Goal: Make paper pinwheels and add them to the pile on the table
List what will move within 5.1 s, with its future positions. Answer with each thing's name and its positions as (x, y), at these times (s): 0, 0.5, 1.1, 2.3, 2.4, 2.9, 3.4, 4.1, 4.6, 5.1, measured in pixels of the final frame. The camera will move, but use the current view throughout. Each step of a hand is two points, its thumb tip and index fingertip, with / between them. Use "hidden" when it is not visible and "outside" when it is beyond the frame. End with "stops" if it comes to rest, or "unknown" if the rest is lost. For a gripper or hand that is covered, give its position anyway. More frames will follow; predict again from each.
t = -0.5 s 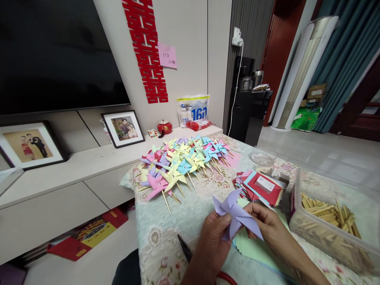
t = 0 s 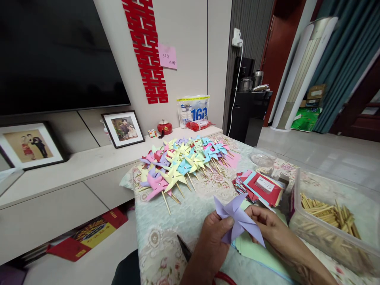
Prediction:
left hand: (235, 219)/(244, 214) (235, 218)/(243, 214) (236, 218)/(243, 213) (238, 219)/(243, 215) (238, 219)/(243, 215) (238, 219)/(247, 215) (241, 220)/(248, 218) (243, 221)/(250, 220) (244, 222)/(250, 221) (240, 218)/(243, 216)

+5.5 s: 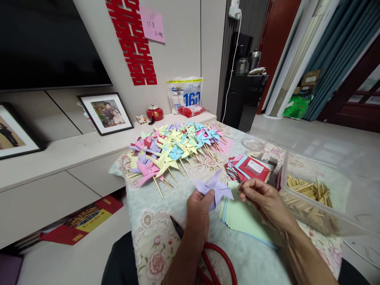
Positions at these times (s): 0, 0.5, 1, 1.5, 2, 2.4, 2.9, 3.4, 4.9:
purple paper pinwheel: (214, 189) (218, 191) (222, 193) (222, 193) (222, 193) (221, 193) (222, 194) (223, 195) (226, 196)
small metal thumbtack: (240, 188) (227, 194) (225, 196) (225, 197) (225, 198) (225, 198) hidden hidden hidden
left hand: (218, 188)/(216, 184) (221, 192)/(220, 186) (227, 195)/(225, 188) (225, 196)/(225, 191) (225, 196)/(224, 194) (223, 196)/(225, 194) (224, 198)/(225, 196) stops
right hand: (242, 187)/(242, 190) (231, 195)/(229, 199) (227, 195)/(227, 200) (226, 196)/(227, 200) (227, 196)/(228, 201) (227, 196)/(228, 202) (227, 196)/(229, 202) (226, 196)/(230, 199) (229, 197)/(238, 168)

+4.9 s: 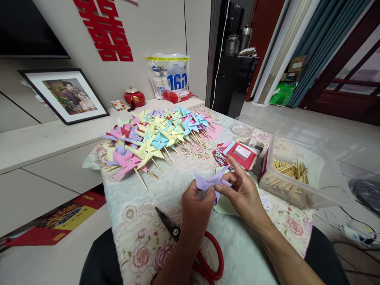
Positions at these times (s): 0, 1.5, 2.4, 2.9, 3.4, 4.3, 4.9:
purple paper pinwheel: (213, 183) (206, 181) (205, 180) (204, 181) (204, 181) (207, 180) (210, 180)
left hand: (213, 187)/(214, 183) (209, 179)/(206, 173) (207, 181)/(207, 175) (208, 181)/(208, 175) (207, 180)/(207, 174) (209, 180)/(206, 178) (210, 183)/(210, 181)
right hand: (216, 184)/(226, 154) (253, 170)/(252, 157) (282, 175)/(279, 184) unknown

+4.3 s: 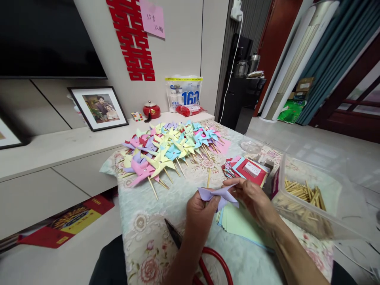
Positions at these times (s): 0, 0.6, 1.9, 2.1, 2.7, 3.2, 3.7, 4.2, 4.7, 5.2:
purple paper pinwheel: (218, 195) (222, 196) (223, 254) (222, 264) (236, 206) (238, 210) (237, 209) (236, 207) (233, 207) (233, 207)
wooden stick: (208, 180) (211, 181) (213, 196) (209, 200) (218, 192) (225, 197) stops
left hand: (220, 196)/(218, 193) (222, 198)/(222, 197) (200, 187)/(201, 183) (210, 188)/(209, 182) (221, 198)/(220, 187) (225, 202)/(228, 191) (224, 204)/(230, 193) (222, 204)/(231, 194) (220, 204)/(228, 192) (218, 204)/(228, 194)
right hand: (240, 182)/(224, 184) (224, 195)/(224, 195) (221, 250)/(220, 252) (217, 258)/(216, 264) (236, 199)/(229, 201) (238, 200)/(231, 201) (239, 200)/(232, 201) (241, 197)/(232, 201) (238, 199)/(232, 202) (238, 198)/(230, 203)

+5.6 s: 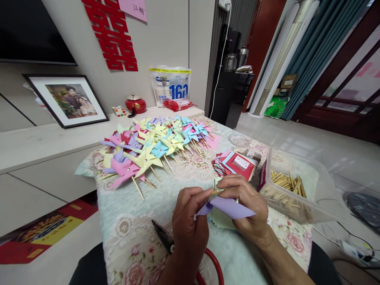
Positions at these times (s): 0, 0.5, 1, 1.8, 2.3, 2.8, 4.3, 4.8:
purple paper pinwheel: (223, 207) (224, 208) (224, 208) (226, 210) (215, 188) (211, 188) (201, 183) (196, 180)
wooden stick: (212, 195) (212, 197) (212, 197) (216, 199) (214, 206) (211, 213) (204, 219) (202, 214)
small metal thumbtack: hidden hidden hidden hidden (216, 187) (213, 188) (203, 182) (197, 179)
left hand: (203, 203)/(214, 192) (204, 203)/(215, 194) (203, 205)/(215, 194) (204, 209)/(218, 198) (213, 199)/(214, 198) (218, 202)/(214, 198) (213, 196)/(207, 191) (207, 194)/(200, 189)
right hand: (226, 197)/(219, 199) (228, 198)/(220, 202) (227, 198)/(223, 202) (230, 201)/(225, 203) (225, 184)/(226, 171) (228, 180)/(219, 171) (213, 188)/(211, 182) (214, 186)/(213, 187)

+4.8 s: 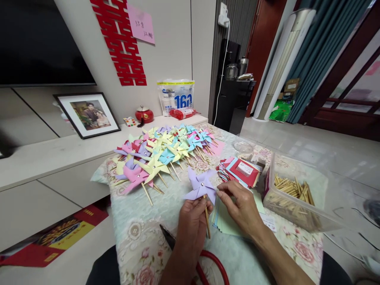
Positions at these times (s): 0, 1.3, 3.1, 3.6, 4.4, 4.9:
purple paper pinwheel: (201, 186) (193, 156) (206, 137) stops
wooden stick: (207, 218) (205, 174) (215, 146) hidden hidden hidden
small metal thumbtack: (202, 184) (194, 154) hidden hidden hidden hidden
right hand: (218, 192)/(217, 192) (210, 184)/(212, 190) (218, 148)/(220, 147) (205, 134)/(206, 133) (225, 230)/(217, 230) (236, 183)/(229, 180)

